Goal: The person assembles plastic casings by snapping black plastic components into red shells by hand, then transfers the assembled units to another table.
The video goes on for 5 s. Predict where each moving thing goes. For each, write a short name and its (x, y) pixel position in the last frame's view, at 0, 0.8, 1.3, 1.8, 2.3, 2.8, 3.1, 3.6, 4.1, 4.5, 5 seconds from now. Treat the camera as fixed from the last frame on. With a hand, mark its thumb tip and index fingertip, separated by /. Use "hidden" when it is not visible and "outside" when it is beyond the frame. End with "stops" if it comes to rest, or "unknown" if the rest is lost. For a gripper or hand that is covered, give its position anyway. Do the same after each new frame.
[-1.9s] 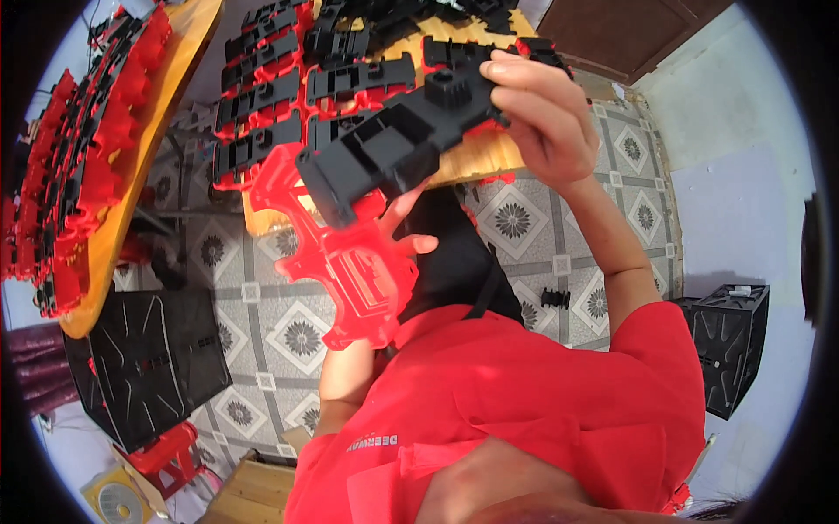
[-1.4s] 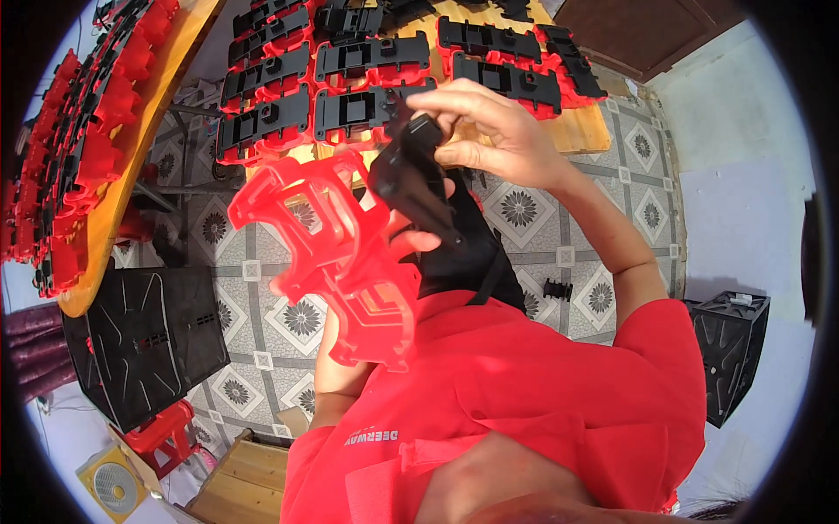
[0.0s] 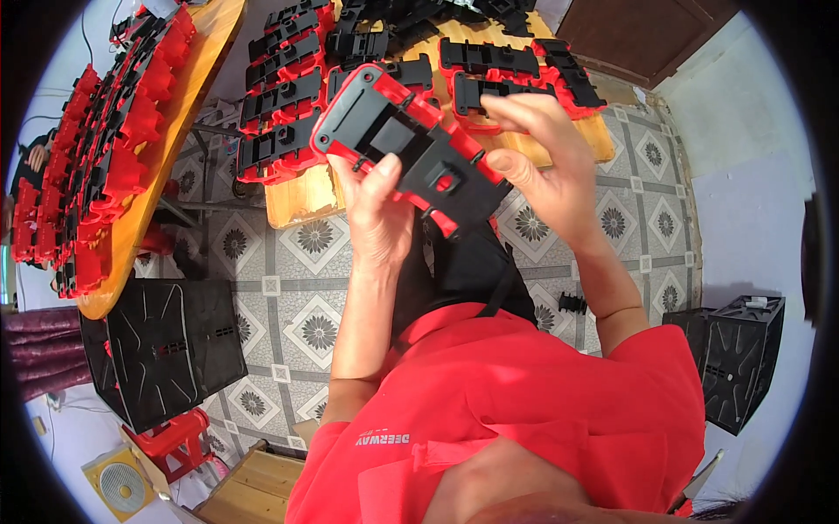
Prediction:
red plastic shell: (409, 141) (401, 149) (258, 55) (228, 53) (458, 140) (505, 171) (503, 166) (509, 165) (503, 171) (510, 169) (352, 319)
black plastic insert: (412, 152) (415, 179) (241, 83) (193, 70) (463, 135) (508, 165) (507, 160) (510, 160) (506, 166) (512, 164) (346, 320)
red and black casing: (569, 75) (569, 75) (569, 75) (569, 75) (561, 78) (538, 47) (522, 18) (496, 28) (496, 35) (499, 29) (409, 75)
left hand: (388, 159)/(357, 122) (483, 244)/(346, 155) (263, 90)/(226, 78) (195, 74)/(202, 79) (513, 176)/(421, 169) (542, 176)/(462, 201) (544, 174)/(463, 190) (550, 175)/(473, 185) (549, 190)/(469, 189) (552, 186)/(486, 202) (425, 318)/(360, 325)
right hand: (478, 170)/(485, 109) (476, 241)/(463, 136) outside outside (575, 98)/(584, 76) (562, 81)/(559, 53) (540, 47)/(534, 25) (525, 55)/(513, 26) (527, 63)/(512, 30) (538, 56)/(521, 24) (483, 103)/(438, 59)

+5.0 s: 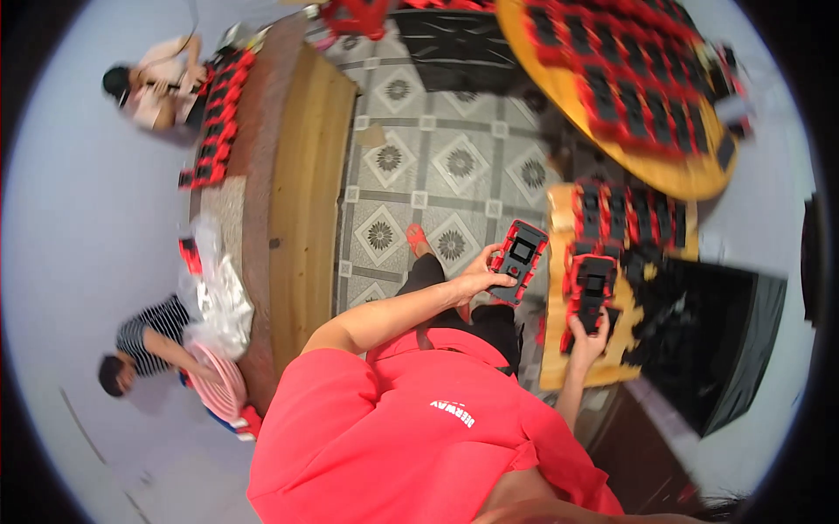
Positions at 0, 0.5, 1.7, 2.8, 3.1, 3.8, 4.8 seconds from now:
red plastic shell: (516, 261) (291, 166) (248, 78) stops
black plastic insert: (518, 261) (290, 166) (248, 77) stops
red and black casing: (590, 296) (329, 117) (254, 57) stops
red and black casing: (608, 328) (608, 328) (608, 328) (608, 328) (611, 335) (354, 98) (239, 101)
red and black casing: (585, 329) (585, 329) (585, 329) (585, 329) (583, 328) (325, 130) (232, 129)
left hand: (512, 284)/(504, 249) (309, 172)/(304, 172) (274, 87)/(271, 110) (549, 339)/(544, 310) (569, 348)/(569, 310) (345, 150)/(329, 141) (245, 125)/(239, 142)
right hand: (575, 318)/(600, 306) (357, 143)/(374, 109) (319, 62)/(334, 53) (594, 347)/(619, 358) (585, 351)/(604, 347) (371, 130)/(380, 102) (252, 103)/(264, 87)

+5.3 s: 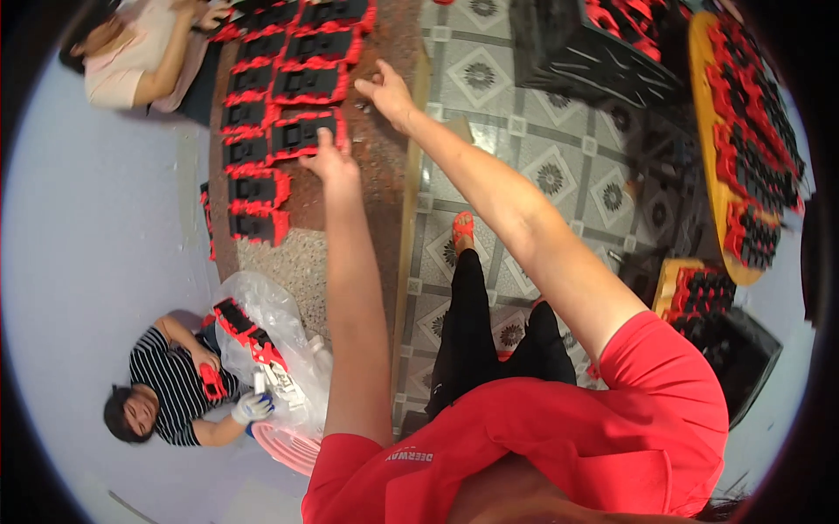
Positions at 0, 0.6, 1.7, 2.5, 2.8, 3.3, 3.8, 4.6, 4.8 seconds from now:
red and black casing: (688, 331) (688, 331) (592, 251) (312, 161) (300, 158) stops
red and black casing: (674, 331) (674, 331) (561, 293) (311, 209) (294, 214) hidden hidden (296, 190) (296, 190)
red and black casing: (693, 288) (693, 288) (693, 288) (693, 288) (693, 288) (693, 288) (685, 285) (466, 281) (303, 262)
red and black casing: (705, 288) (705, 288) (705, 288) (705, 288) (705, 288) (705, 288) (702, 289) (539, 243) (400, 245)
left hand: (332, 120)/(306, 132) (608, 273)/(586, 252) (578, 311)/(537, 279) (311, 211)/(305, 209) (298, 206)/(302, 198) (609, 273)/(587, 250) (691, 300)/(672, 264) (502, 315)/(455, 290) (319, 279)/(301, 278)
right hand: (368, 81)/(387, 61) (647, 343)/(652, 342) (598, 285)/(614, 245) (324, 185)/(349, 139) (355, 177)/(369, 149) (633, 315)/(636, 311) (701, 301)/(695, 298) (562, 277)/(565, 250) (428, 273)/(434, 245)

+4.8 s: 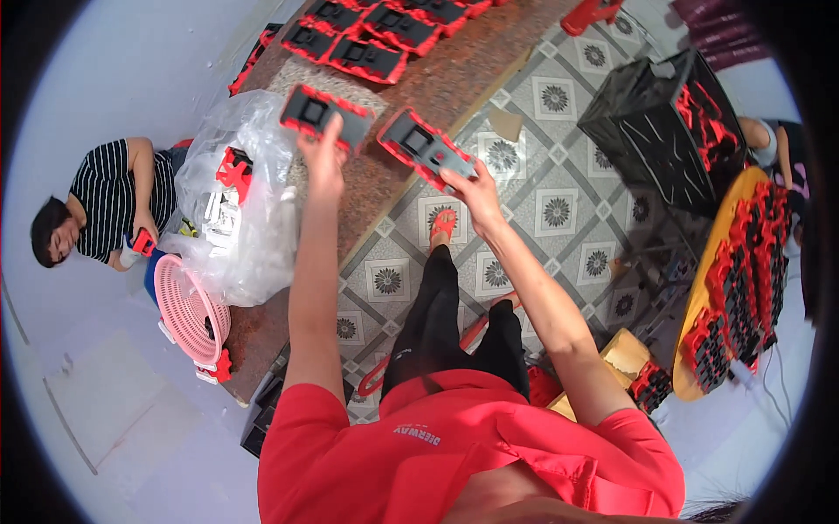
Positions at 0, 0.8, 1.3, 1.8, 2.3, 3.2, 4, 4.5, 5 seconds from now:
red and black casing: (325, 118) (289, 77) (289, 77) (289, 77) (289, 77) (289, 77) (289, 77) (289, 77) hidden
red and black casing: (427, 149) (346, 89) (346, 89) (346, 89) (346, 89) (346, 89) (346, 89) (346, 89) hidden
bunch of three red and black casings: (652, 385) (652, 385) (652, 385) (650, 383) (645, 368) (493, 183) (434, 102) (414, 88) (381, 67)
left hand: (349, 118)/(325, 117) (341, 98)/(311, 107) (607, 370)/(608, 347) (652, 387)/(647, 358) (646, 367)/(638, 341) (477, 209)/(444, 190) (407, 122)/(377, 125) (388, 107)/(372, 108) (374, 117)/(363, 135)
right hand: (451, 172)/(464, 158) (477, 171)/(483, 169) (620, 395)/(620, 396) (654, 391)/(659, 394) (651, 382)/(656, 379) (533, 192)/(550, 154) (489, 76)/(502, 79) (464, 59)/(481, 67) (542, 226)/(533, 224)

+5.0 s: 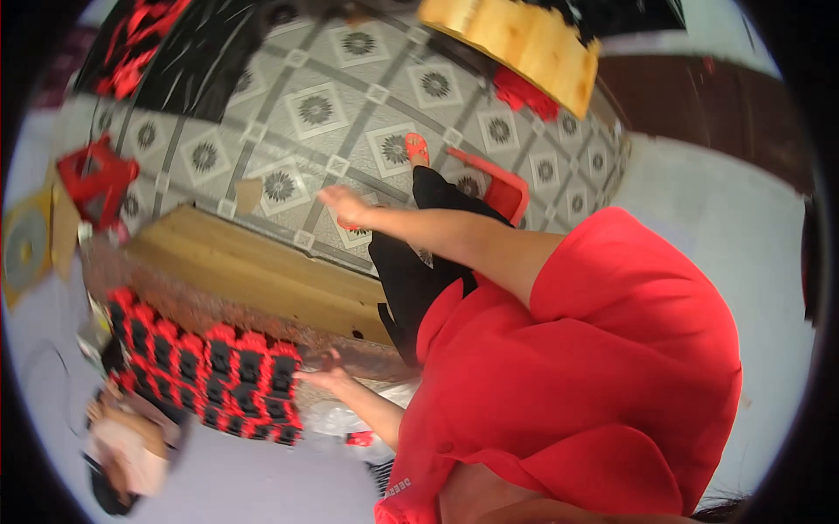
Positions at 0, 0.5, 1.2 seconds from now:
red plastic chair: (498, 190) (495, 203) (489, 210)
left hand: (288, 361)/(305, 351) (351, 192)/(313, 210) (498, 132)/(482, 127)
right hand: (324, 183)/(327, 181) (521, 192)/(519, 197) (504, 202)/(509, 205)

